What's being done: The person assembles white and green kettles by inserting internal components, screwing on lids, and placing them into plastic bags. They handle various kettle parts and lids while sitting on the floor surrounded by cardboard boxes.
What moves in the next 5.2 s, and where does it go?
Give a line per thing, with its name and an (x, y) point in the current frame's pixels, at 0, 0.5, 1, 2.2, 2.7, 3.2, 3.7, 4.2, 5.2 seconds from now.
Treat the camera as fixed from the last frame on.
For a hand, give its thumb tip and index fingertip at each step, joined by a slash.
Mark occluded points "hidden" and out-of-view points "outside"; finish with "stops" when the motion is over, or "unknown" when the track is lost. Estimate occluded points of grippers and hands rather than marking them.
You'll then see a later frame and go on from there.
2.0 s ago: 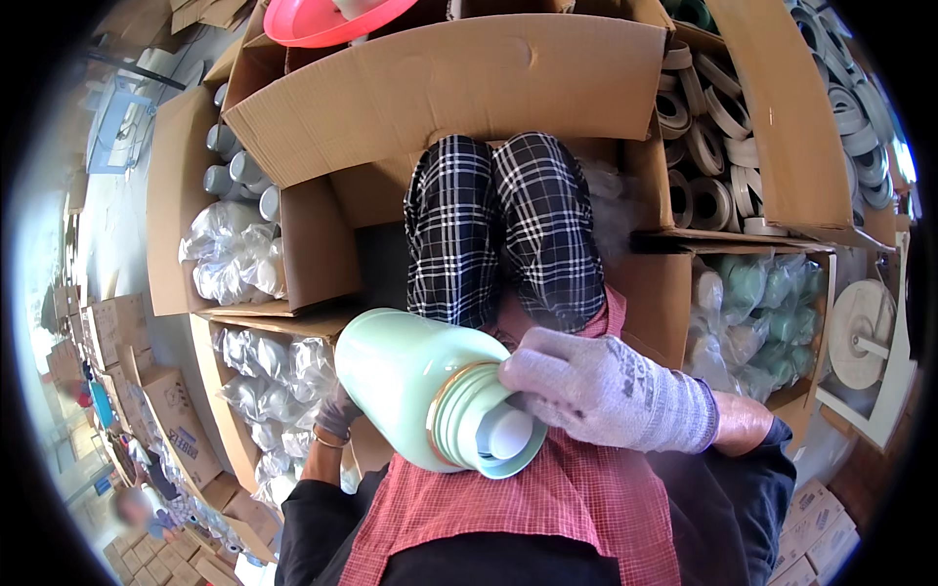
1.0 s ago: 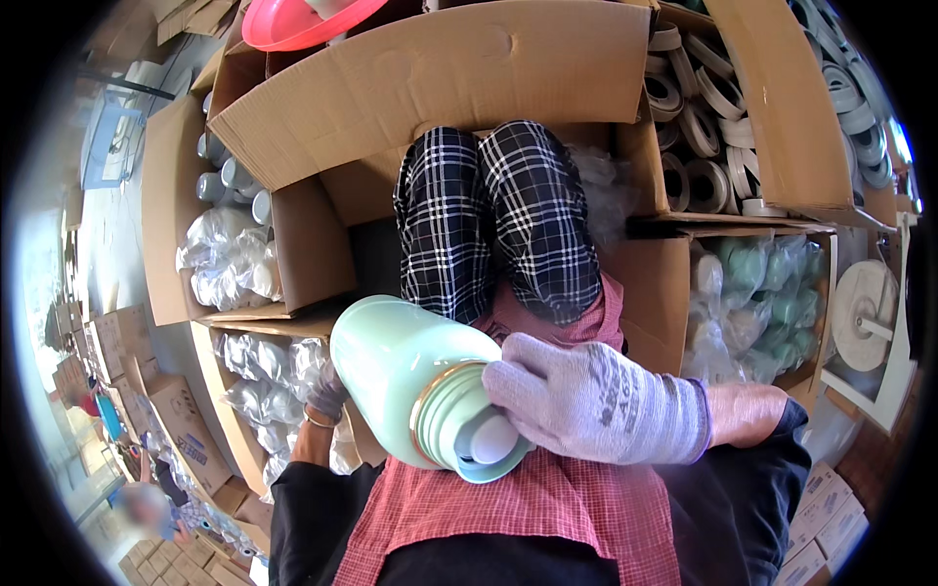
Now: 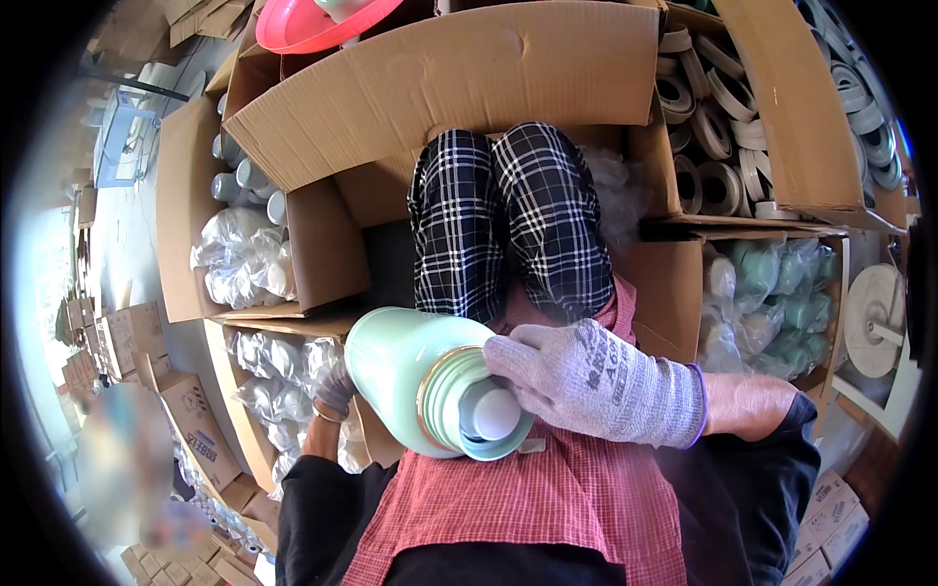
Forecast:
mint green kettle body: (425, 379) (428, 369) (437, 349) (460, 195) (473, 204) (489, 268) (496, 277) (488, 288) (548, 307)
mint green kettle base ring: hidden hidden hidden outside outside (686, 45) (550, 56) (495, 175) (630, 253)
mint green kettle base ring: hidden hidden hidden hidden outside (701, 31) (697, 182) stops
left hand: (379, 358)/(380, 326) (396, 369)/(397, 338) (402, 358)/(404, 328) (501, 139)/(461, 115) (516, 152)/(478, 138) (520, 180)/(470, 183) (544, 149)/(552, 51) (472, 240)/(495, 170) (497, 298)/(505, 281)
right hand: (511, 387)/(495, 358) (487, 463)/(491, 298) (464, 410)/(438, 262) outside outside (699, 71)/(716, 48) (637, 22)/(563, 31) (524, 141)/(507, 137) (636, 232)/(611, 198)

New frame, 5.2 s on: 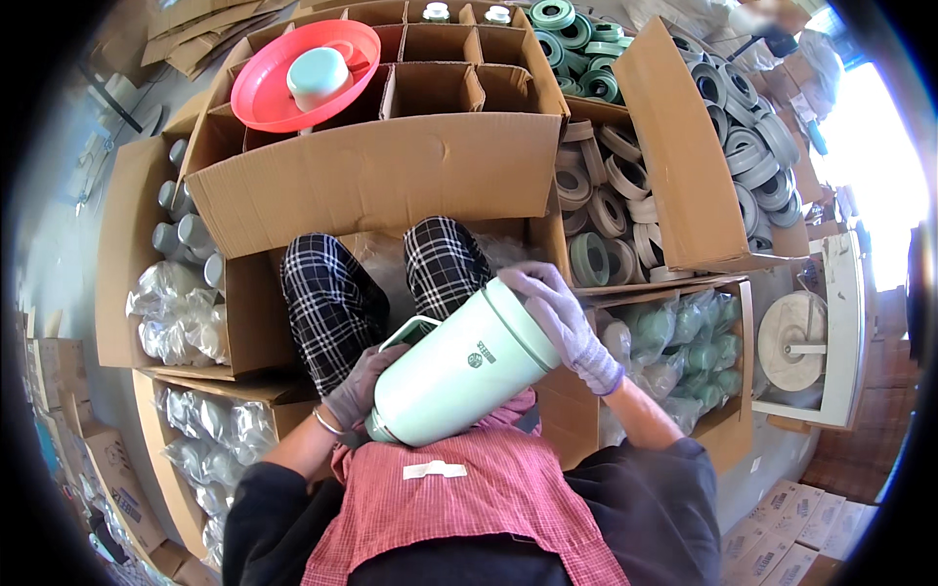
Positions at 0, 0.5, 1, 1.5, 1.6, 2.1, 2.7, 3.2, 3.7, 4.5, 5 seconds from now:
mint green kettle body: (457, 369) (455, 346) (453, 347) (448, 335) (429, 363) (435, 304) (405, 334) (451, 330) (408, 383) (388, 324) (371, 330)
mint green kettle base ring: (523, 321) (549, 321) (549, 323) (536, 312) (515, 336) (537, 292) (498, 303) (488, 247) (447, 355) (443, 248) (402, 269)
left hand: (413, 367)/(419, 352) (392, 307)/(408, 304) (393, 297)/(408, 297) (377, 297)/(390, 296) (389, 307)/(407, 312) (382, 300)/(391, 282) (339, 282)/(356, 282) (389, 344)/(379, 314) (385, 412)/(407, 322) (464, 399)/(384, 332) (387, 365)/(360, 313)
right hand: (528, 305)/(508, 279) (562, 312)/(539, 255) (550, 314)/(542, 249) (543, 293)/(514, 241) (580, 439)/(479, 281) (537, 239)/(502, 235) (505, 335)/(470, 238) (449, 242)/(432, 239) (502, 440)/(401, 376) (492, 273)/(467, 230) (445, 348)/(458, 261)

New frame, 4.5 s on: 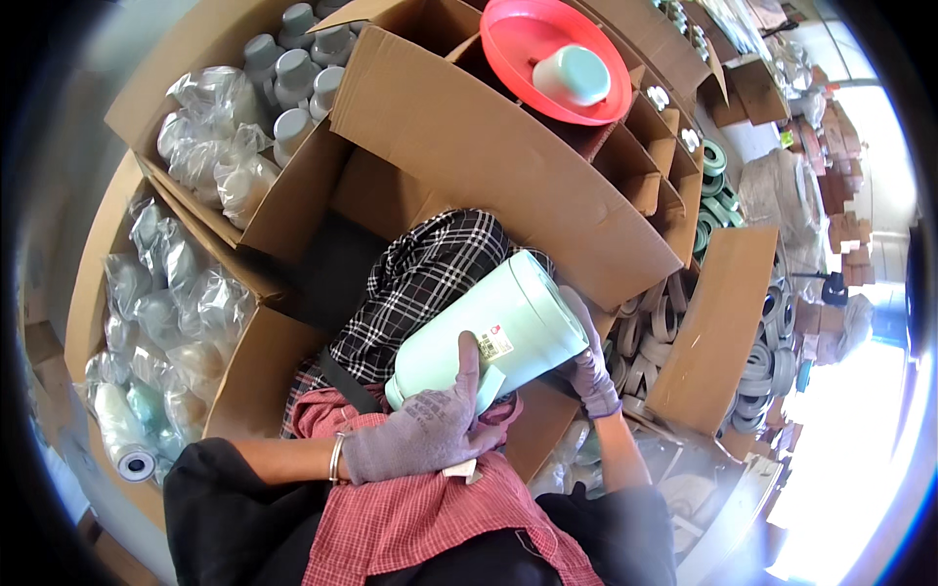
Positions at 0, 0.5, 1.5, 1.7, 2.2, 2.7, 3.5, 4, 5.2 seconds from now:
mint green kettle body: (476, 337) (483, 346) (506, 384) (480, 384) (447, 394) (482, 402) (470, 410) (458, 374) (420, 347)
mint green kettle base ring: (551, 300) (543, 313) (523, 351) (510, 345) (481, 352) (521, 361) (490, 382) (478, 330) (427, 288)
left hand: (495, 437)/(456, 336) (457, 375)/(445, 303) (506, 347)/(527, 319) (496, 333)/(518, 317) (489, 351)/(462, 332) (487, 361)/(527, 361) (484, 387)/(498, 376) (529, 252)/(537, 238) (368, 335)/(383, 306)
right hand: (588, 357)/(561, 290) (542, 404)/(578, 334) (505, 273)/(485, 245) (494, 262)/(470, 247) (462, 267)/(454, 261) (513, 278)/(487, 267) (455, 285)/(437, 279) (516, 361)/(535, 284) (506, 326)/(507, 269)

